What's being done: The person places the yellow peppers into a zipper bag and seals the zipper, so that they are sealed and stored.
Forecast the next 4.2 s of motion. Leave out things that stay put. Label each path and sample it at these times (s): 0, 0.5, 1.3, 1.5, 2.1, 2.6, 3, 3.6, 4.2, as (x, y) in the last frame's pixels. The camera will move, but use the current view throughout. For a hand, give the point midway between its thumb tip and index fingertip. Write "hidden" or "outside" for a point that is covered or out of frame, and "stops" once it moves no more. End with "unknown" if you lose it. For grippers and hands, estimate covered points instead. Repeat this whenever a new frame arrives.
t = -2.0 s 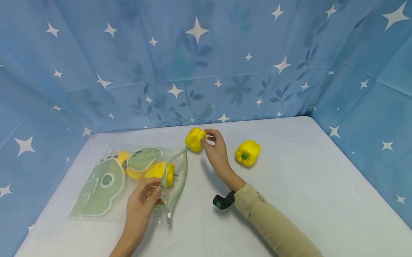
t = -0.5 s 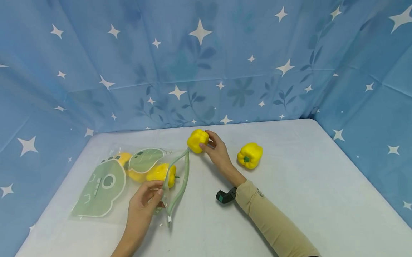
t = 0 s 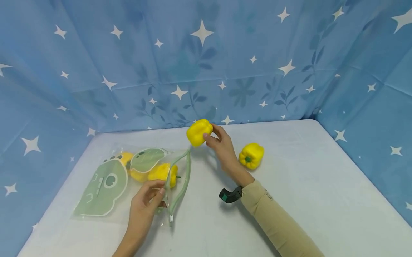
yellow bell pepper: (200, 133) (200, 147) (199, 171) (198, 173) (188, 187) (182, 189) (180, 190) stops
right hand: (209, 130) (211, 144) (208, 163) (207, 165) (199, 180) (192, 183) (189, 185) (189, 192) (191, 190)

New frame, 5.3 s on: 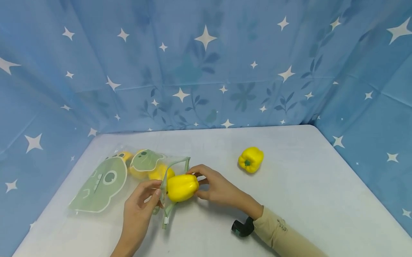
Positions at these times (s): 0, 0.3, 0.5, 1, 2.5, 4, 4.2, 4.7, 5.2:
yellow bell pepper: (182, 188) (191, 177) (190, 175) (177, 191) (173, 186) (160, 183) (157, 183) (150, 183) (149, 183)
right hand: (193, 185) (201, 175) (200, 174) (186, 189) (183, 186) (173, 192) (172, 192) (168, 197) (168, 194)

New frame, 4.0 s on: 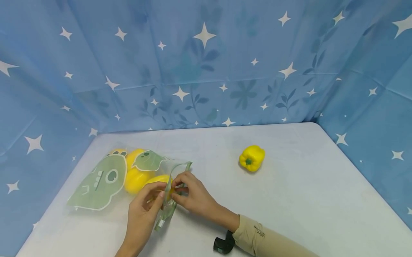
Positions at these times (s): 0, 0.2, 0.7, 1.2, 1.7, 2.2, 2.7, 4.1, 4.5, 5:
yellow bell pepper: (158, 185) (156, 185) (148, 185) (148, 185) (152, 181) stops
right hand: (174, 192) (172, 192) (168, 197) (169, 195) (177, 192) (194, 177) (210, 161) unknown

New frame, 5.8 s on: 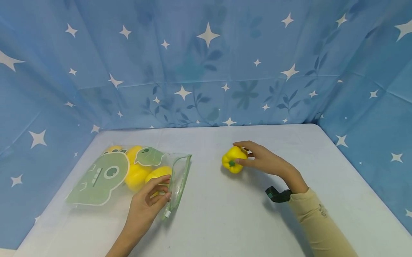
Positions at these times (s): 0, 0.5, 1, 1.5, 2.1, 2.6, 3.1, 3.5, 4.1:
yellow bell pepper: (234, 160) (209, 168) (189, 177) (180, 184) (177, 185) (171, 180) (168, 176) (179, 160) (179, 160)
left hand: (173, 187) (174, 188) (175, 188) (176, 189) (177, 189) (179, 190) (185, 194) (184, 194) (177, 192)
right hand: (238, 154) (213, 162) (194, 172) (183, 179) (179, 181) (180, 183) (185, 180) (185, 180) (190, 183)

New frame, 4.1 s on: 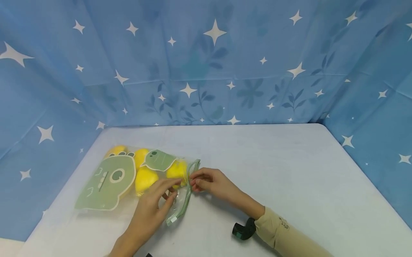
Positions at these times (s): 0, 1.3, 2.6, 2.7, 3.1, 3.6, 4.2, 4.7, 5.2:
clear zipper bag with green dinosaur print: (135, 182) (137, 178) (147, 177) (147, 177) (148, 176) (148, 176) (147, 176) (149, 176) (153, 177)
left hand: (182, 189) (181, 184) (198, 199) (197, 199) (196, 200) (198, 202) (199, 205) (200, 207) (201, 208)
right hand: (194, 181) (194, 184) (203, 170) (203, 174) (204, 193) (201, 200) (202, 199) (203, 190) (207, 182)

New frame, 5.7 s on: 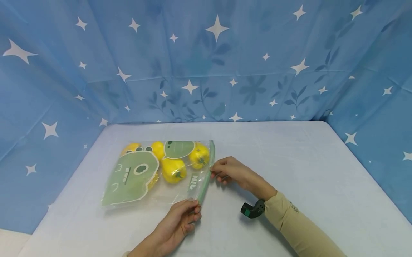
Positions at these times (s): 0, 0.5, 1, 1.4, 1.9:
clear zipper bag with green dinosaur print: (160, 173) (167, 174) (175, 175) (178, 175) hidden
left hand: (202, 205) (202, 209) (215, 218) (232, 218) unknown
right hand: (213, 172) (220, 166) (228, 156) (228, 150) unknown

